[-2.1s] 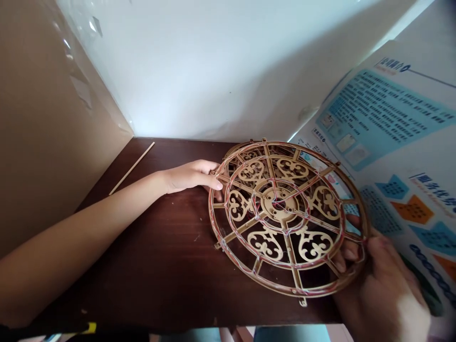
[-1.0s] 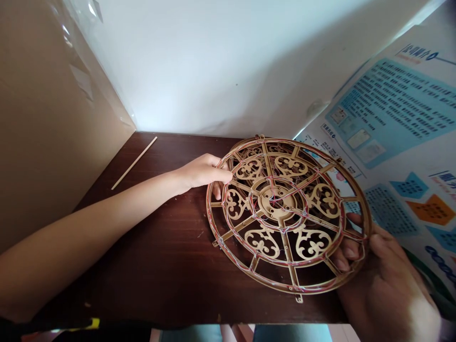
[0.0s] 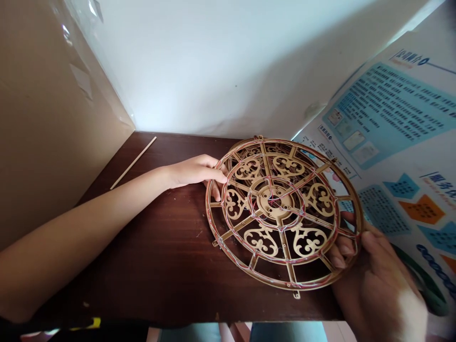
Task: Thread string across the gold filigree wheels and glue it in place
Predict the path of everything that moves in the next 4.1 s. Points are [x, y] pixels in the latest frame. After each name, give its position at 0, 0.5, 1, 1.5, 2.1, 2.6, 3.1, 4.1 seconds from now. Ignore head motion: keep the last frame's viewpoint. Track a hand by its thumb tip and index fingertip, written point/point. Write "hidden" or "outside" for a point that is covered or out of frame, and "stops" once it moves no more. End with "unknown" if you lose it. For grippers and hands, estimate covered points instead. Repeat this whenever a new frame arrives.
gold filigree wheel with string: [274, 200] [276, 201] [276, 202] [275, 202] [274, 202] [268, 201] [284, 182] [288, 184]
left hand: [231, 183]/[229, 187] [233, 179]/[228, 186] [233, 181]/[229, 188] [229, 184]/[225, 187] [232, 183]/[228, 186] [230, 176]/[220, 178] [231, 163]/[234, 171] [233, 187]/[229, 187]
right hand: [347, 232]/[344, 221] [348, 231]/[344, 221] [347, 229]/[342, 219] [349, 231]/[342, 220] [348, 233]/[344, 221] [333, 226]/[320, 225] [339, 219]/[321, 205] [346, 221]/[331, 210]

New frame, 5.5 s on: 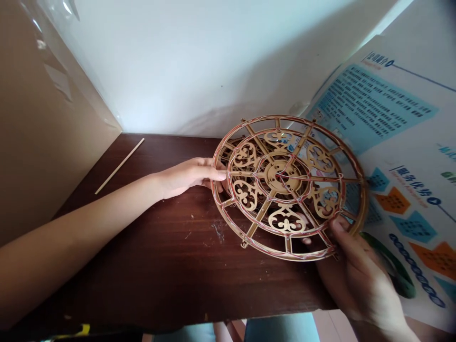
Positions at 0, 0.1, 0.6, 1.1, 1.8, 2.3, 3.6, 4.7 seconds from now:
gold filigree wheel with string: [282, 176] [282, 176] [293, 171] [271, 192] [279, 182] [279, 180] [278, 183] [276, 179]
left hand: [229, 182]/[230, 180] [232, 187]/[236, 184] [238, 189]/[239, 192] [219, 180]/[222, 187] [232, 191]/[227, 185] [231, 191]/[229, 182] [228, 191]/[224, 183] [222, 159]/[228, 169]

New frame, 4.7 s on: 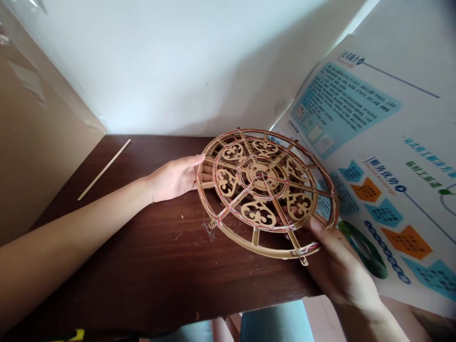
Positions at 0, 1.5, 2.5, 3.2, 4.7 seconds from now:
gold filigree wheel with string: [261, 175] [263, 167] [264, 170] [253, 179] [273, 164]
left hand: [208, 157]/[215, 167] [221, 187]/[210, 176] [218, 186]/[202, 172] [212, 170]/[208, 168] [229, 195]/[226, 197]
right hand: [304, 215]/[288, 207] [293, 221]/[282, 212] [289, 228]/[277, 219] [319, 206]/[294, 205] [295, 219]/[298, 196]

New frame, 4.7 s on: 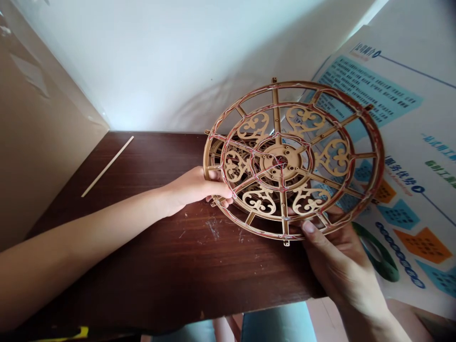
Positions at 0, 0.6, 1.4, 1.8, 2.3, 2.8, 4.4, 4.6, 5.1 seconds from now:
gold filigree wheel with string: [280, 162] [279, 170] [280, 173] [277, 174] [269, 179] [267, 178] [270, 181] [269, 182] [262, 180]
left hand: [234, 194]/[230, 196] [229, 195]/[224, 197] [230, 198]/[225, 198] [229, 190]/[223, 202] [232, 187]/[223, 204] [236, 186]/[227, 198] [227, 180]/[236, 193] [224, 181]/[237, 196] [223, 184]/[230, 191]
right hand: [302, 219]/[306, 196] [326, 215]/[310, 207] [321, 211]/[307, 201] [319, 208]/[307, 195] [320, 209]/[302, 193] [315, 209]/[299, 194] [297, 235]/[285, 209] [300, 236]/[286, 208] [308, 222]/[293, 198]

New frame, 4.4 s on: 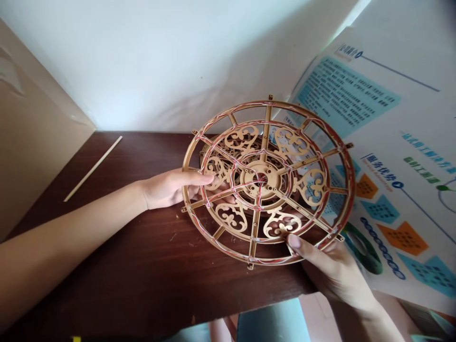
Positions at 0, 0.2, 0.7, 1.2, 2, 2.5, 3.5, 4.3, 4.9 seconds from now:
gold filigree wheel with string: [260, 180] [259, 180] [253, 179] [247, 202] [232, 216] [232, 216] [235, 213] [233, 218] [234, 215]
left hand: [216, 179]/[226, 193] [213, 180]/[228, 195] [213, 184]/[221, 191] [211, 193]/[216, 198] [215, 202]/[219, 215] [214, 200]/[218, 214] [212, 200]/[218, 210] [210, 204]/[216, 219] [211, 201]/[218, 216]
right hand: [288, 233]/[276, 206] [290, 234]/[277, 206] [297, 220]/[283, 196] unknown

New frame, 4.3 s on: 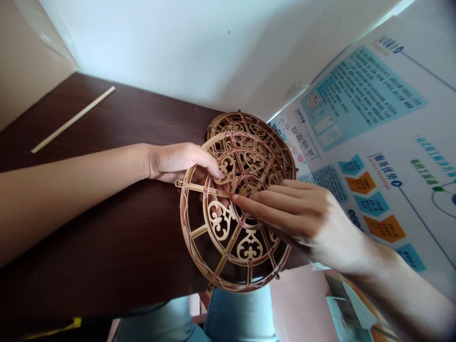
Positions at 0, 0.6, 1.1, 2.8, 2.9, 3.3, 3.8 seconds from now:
right hand: [257, 218]/[236, 201] [253, 212]/[236, 200] [247, 222]/[248, 215] [245, 236]/[229, 222] [243, 237]/[229, 225] [241, 236]/[229, 225] [246, 226]/[241, 218]

